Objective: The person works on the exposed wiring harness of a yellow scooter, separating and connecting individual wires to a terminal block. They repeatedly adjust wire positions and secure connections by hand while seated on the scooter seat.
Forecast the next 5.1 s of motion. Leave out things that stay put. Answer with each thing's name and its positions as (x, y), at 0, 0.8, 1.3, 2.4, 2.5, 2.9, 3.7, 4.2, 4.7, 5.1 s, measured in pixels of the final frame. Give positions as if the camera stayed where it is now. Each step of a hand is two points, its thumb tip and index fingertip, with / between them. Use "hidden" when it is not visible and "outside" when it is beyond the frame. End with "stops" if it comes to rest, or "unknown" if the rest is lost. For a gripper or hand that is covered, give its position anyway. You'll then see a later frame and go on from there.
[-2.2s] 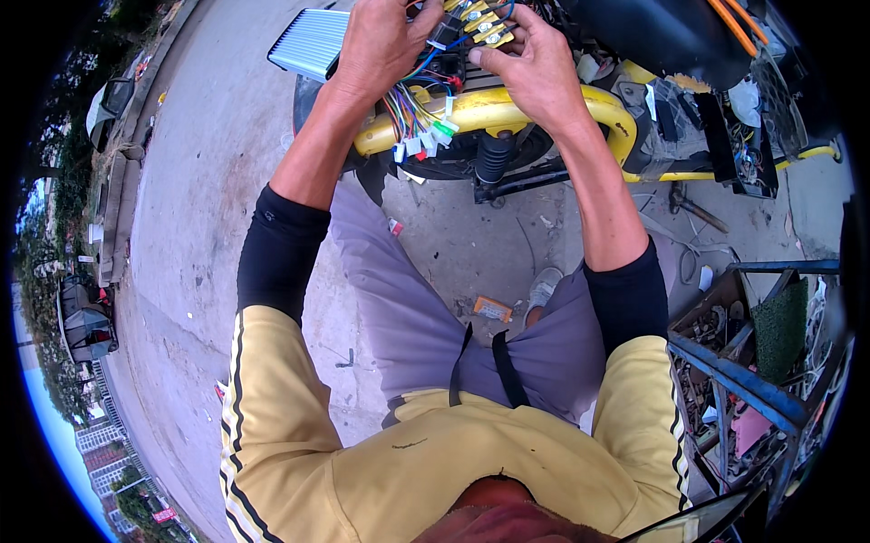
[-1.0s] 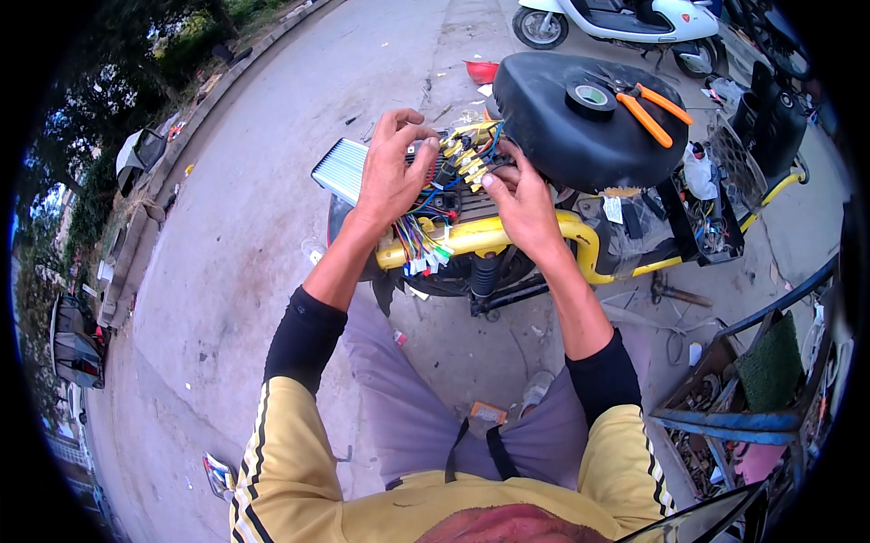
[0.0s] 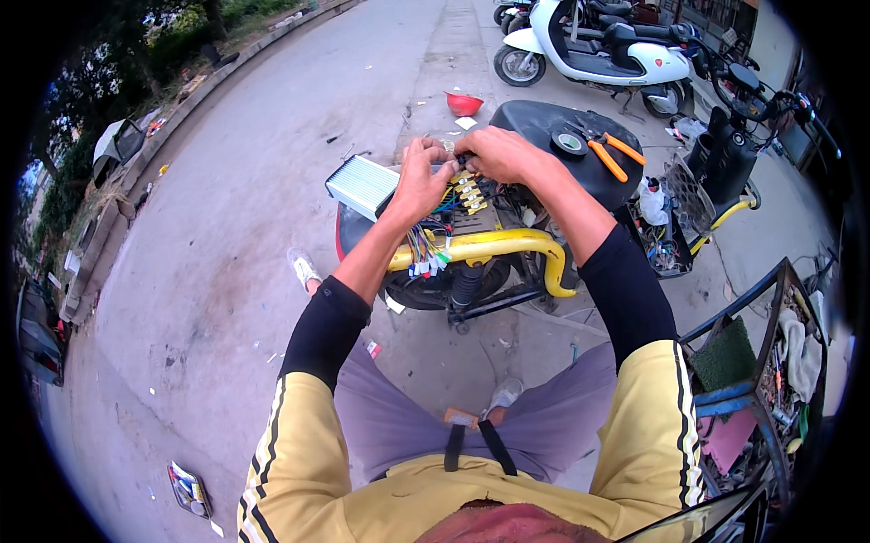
left hand: (455, 168)/(449, 163) (457, 164)/(453, 161) (460, 176)/(457, 168) (443, 161)/(444, 148) (443, 163)/(443, 147) (452, 161)/(458, 155) (452, 151)/(446, 146) (454, 210)/(450, 200) (428, 199)/(428, 204) (460, 169)/(455, 173)

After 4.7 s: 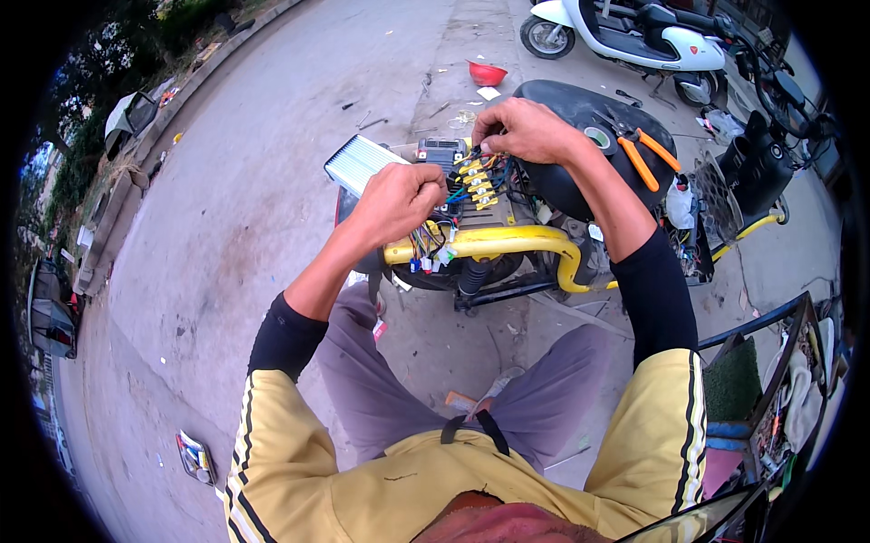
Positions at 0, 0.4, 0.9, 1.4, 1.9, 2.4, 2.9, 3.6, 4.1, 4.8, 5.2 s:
left hand: (428, 190)/(429, 195) (467, 155)/(462, 159) (471, 161)/(468, 169) (474, 163)/(475, 168) (471, 164)/(471, 166) (469, 165)/(467, 163) (469, 168)/(466, 166) (470, 163)/(466, 163) (477, 164)/(469, 169) (467, 166)/(467, 165) (465, 166)/(463, 164)
right hand: (487, 150)/(480, 140) (490, 152)/(482, 136) (501, 136)/(495, 122) (487, 166)/(487, 169) (486, 169)/(483, 172) (485, 170)/(480, 170) (480, 171)/(476, 172) (480, 171)/(475, 175) (479, 172)/(478, 175) (481, 174)/(482, 175) (481, 176)/(487, 177)

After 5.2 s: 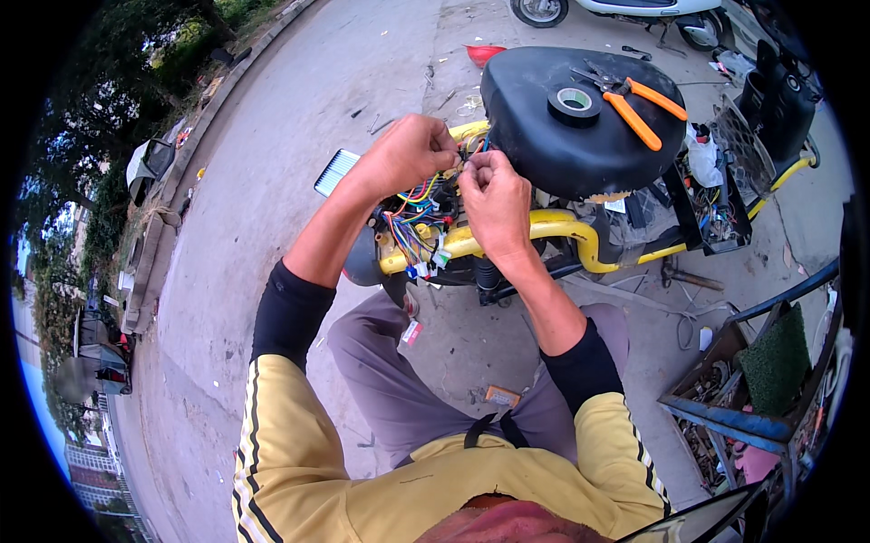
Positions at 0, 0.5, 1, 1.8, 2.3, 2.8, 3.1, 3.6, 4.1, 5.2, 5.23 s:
red controller wire: (416, 190) (416, 190) (416, 190) (414, 176) (412, 179) (404, 166) (405, 165) (409, 173) (398, 167) (404, 175) (404, 176)
left hand: (449, 159)/(447, 157) (448, 155)/(446, 153) (416, 164)/(414, 159) (422, 182)/(419, 175) (415, 158)/(417, 152) (434, 157)/(433, 152) stops
right hand: (466, 167)/(474, 166) (468, 167)/(476, 166) (478, 179)/(487, 169) (464, 208)/(501, 157) (463, 200)/(486, 161) (465, 200)/(480, 166) (466, 200)/(480, 167) (466, 200)/(478, 167) (467, 200)/(481, 166) (466, 195)/(476, 160) (466, 195)/(475, 160)

